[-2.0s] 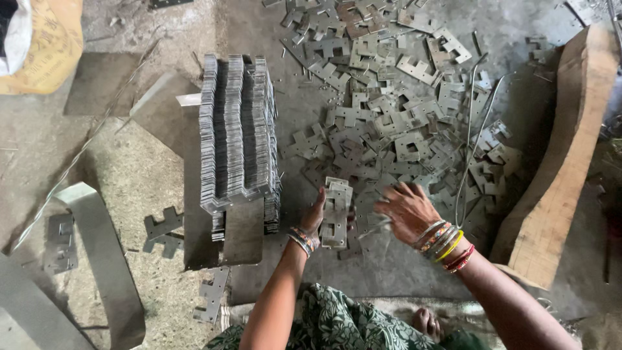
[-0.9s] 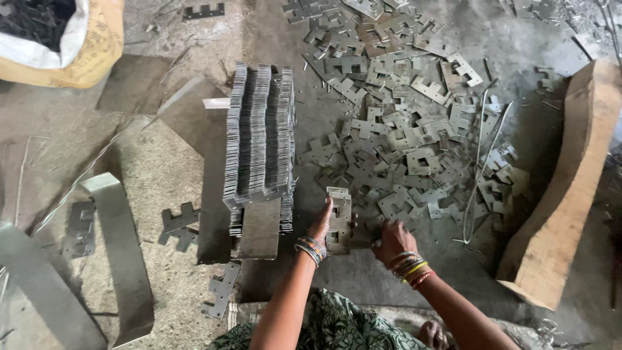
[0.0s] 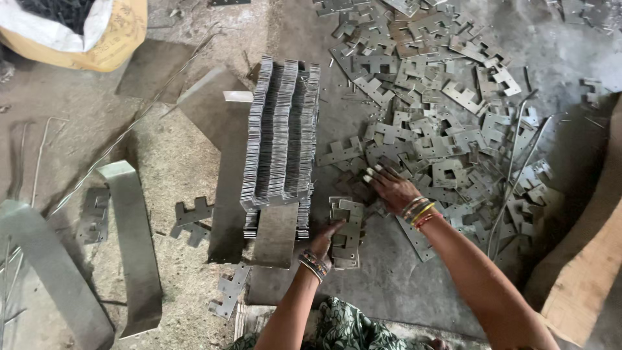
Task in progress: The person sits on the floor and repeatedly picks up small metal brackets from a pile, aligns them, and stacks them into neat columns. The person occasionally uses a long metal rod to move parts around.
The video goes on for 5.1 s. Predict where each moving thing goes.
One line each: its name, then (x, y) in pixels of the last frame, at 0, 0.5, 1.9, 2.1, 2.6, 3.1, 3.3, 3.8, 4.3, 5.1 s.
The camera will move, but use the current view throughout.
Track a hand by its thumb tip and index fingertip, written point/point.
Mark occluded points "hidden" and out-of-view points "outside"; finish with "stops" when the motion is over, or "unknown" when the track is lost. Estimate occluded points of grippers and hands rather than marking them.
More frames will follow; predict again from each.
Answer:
stack of notched metal plates: (346, 232) (343, 228) (341, 235) (344, 239) (350, 236) (359, 235) (365, 237) (365, 231) (354, 219) (357, 222)
left hand: (342, 222)/(353, 224) (336, 211)/(342, 207) (322, 208)/(351, 202) (318, 211)/(338, 201) (321, 206)/(319, 196) (335, 208)/(340, 196) (356, 210)/(365, 204) (346, 195)/(381, 205) (325, 196)/(363, 203) (343, 197)/(373, 209)
right hand: (376, 192)/(363, 172) (362, 200)/(370, 177) (364, 212)/(379, 195) (394, 200)/(396, 182) (393, 206)/(394, 184) (408, 230)/(409, 206) (413, 244)/(426, 224) (409, 240)/(398, 223) (394, 159)/(381, 139) (398, 154)/(380, 133)

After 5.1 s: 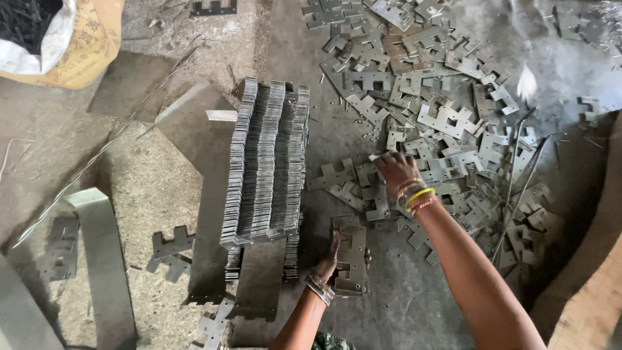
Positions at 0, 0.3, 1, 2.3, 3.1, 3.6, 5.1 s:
stack of notched metal plates: (350, 256) (349, 253) (345, 251) (335, 261) (340, 267) (337, 265) (411, 291)
left hand: (335, 229)/(367, 240) (325, 224)/(364, 231) (326, 233)/(354, 231) (325, 245)/(343, 243) (326, 249)/(346, 251) (331, 255)/(345, 248) (384, 305)/(378, 297)
right hand: (393, 180)/(374, 157) (391, 191)/(376, 183) (375, 215)/(380, 197) (378, 195)/(378, 182) (383, 241)/(379, 223) (362, 221)/(361, 208) (411, 303)/(422, 269)

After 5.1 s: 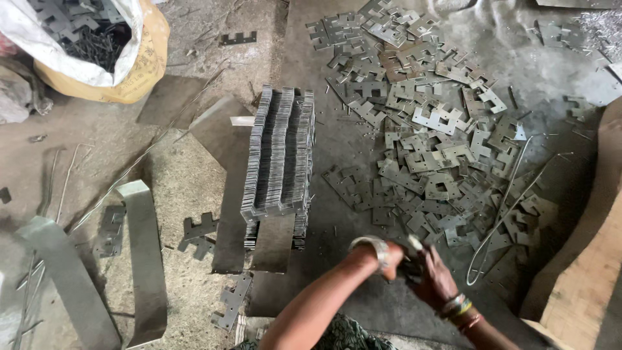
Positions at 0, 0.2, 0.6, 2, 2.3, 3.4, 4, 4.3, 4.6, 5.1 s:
stack of notched metal plates: (408, 264) (415, 268) (397, 257) (389, 250) (349, 242) (260, 222) (267, 225) (270, 227) (270, 227) hidden
left hand: (385, 278)/(379, 273) (395, 280)/(393, 260) (378, 229)/(377, 220) (305, 219)/(301, 188) (258, 225)/(237, 190) (236, 214)/(245, 206) (238, 204)/(244, 195) (225, 210)/(231, 203) (223, 216)/(213, 199) (328, 259)/(343, 258)
right hand: (407, 274)/(416, 242) (407, 277)/(420, 255) (394, 276)/(416, 240) (386, 256)/(393, 242) (342, 244)/(348, 221) (250, 238)/(277, 181) (266, 235)/(293, 187) (319, 221)/(336, 187) (346, 192)/(350, 178) (365, 226)/(363, 210)

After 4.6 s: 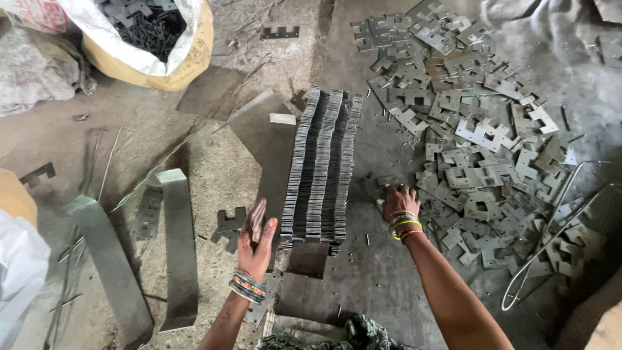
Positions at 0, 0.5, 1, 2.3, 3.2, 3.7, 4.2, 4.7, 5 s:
small stack of notched metal plates: hidden (383, 236) (364, 273) (420, 217) (411, 235) (405, 239) (397, 265) (389, 267) (386, 286)
left hand: (272, 220)/(261, 201) (375, 275)/(387, 274) (365, 265)/(369, 259) (399, 203)/(428, 206) (402, 220)/(421, 227) (406, 236)/(399, 226) (400, 256)/(397, 248) (369, 250)/(390, 250) (361, 269)/(391, 265)
right hand: (385, 202)/(390, 188) (404, 240)/(403, 224) (381, 235)/(380, 215) (474, 185)/(467, 164) (464, 228)/(456, 208) (454, 201)/(439, 182) (493, 223)/(472, 207) (465, 205)/(463, 196) (463, 215)/(455, 199)

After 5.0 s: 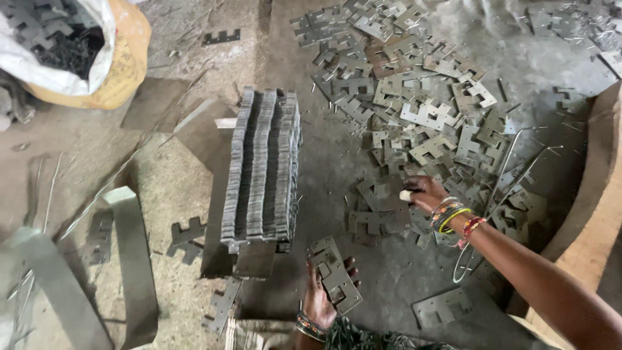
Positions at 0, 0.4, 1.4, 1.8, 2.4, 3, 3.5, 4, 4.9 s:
small stack of notched metal plates: (333, 275) (330, 283) (350, 276) (333, 271) (332, 271) (338, 261) (340, 256) (337, 256) (337, 262)
notched metal plate: (442, 308) (442, 308) (375, 256) (369, 286) stops
left hand: (307, 263)/(339, 254) (310, 267)/(336, 263) (328, 257)/(355, 258) (312, 258)/(338, 253) (311, 258)/(340, 257) (315, 248)/(345, 249) (320, 243)/(346, 242) (336, 249)/(343, 247) (313, 246)/(337, 245)
right hand: (403, 196)/(397, 181) (404, 231)/(396, 206) (394, 240)/(385, 216) (376, 233)/(359, 201) (375, 259)/(371, 225) (387, 231)/(392, 209) (384, 222)/(370, 209) (362, 201)/(381, 176) (368, 215)/(389, 188)

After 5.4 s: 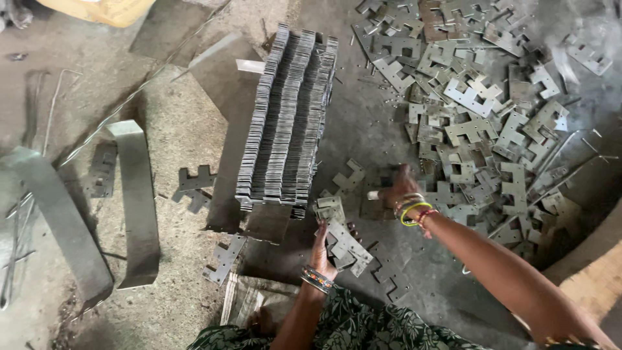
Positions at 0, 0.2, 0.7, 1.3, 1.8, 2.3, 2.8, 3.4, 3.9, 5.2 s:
small stack of notched metal plates: (340, 236) (338, 236) (331, 237) (336, 240) (346, 239) (357, 236) (352, 239) (356, 239) (364, 238) (365, 239)
bent metal wire rod: (530, 196) (530, 196) (530, 196) (530, 196) (530, 196) (530, 196) (530, 196) (526, 202) (485, 209) (520, 229)
left hand: (321, 224)/(338, 220) (327, 225)/(336, 219) (317, 222)/(340, 226) (318, 225)/(342, 225) (327, 225)/(335, 227) (341, 228)/(358, 226) (339, 234)/(354, 232) (335, 228)/(357, 229) (344, 224)/(363, 225) (359, 231)/(377, 227)
right hand: (374, 193)/(401, 166) (377, 188)/(390, 160) (351, 191)/(329, 180) (373, 200)/(365, 186) (437, 199)/(422, 182) (415, 220)/(407, 196) (404, 210)/(396, 193) (503, 194)/(505, 167) (470, 205)/(478, 200) (447, 181)/(434, 162)

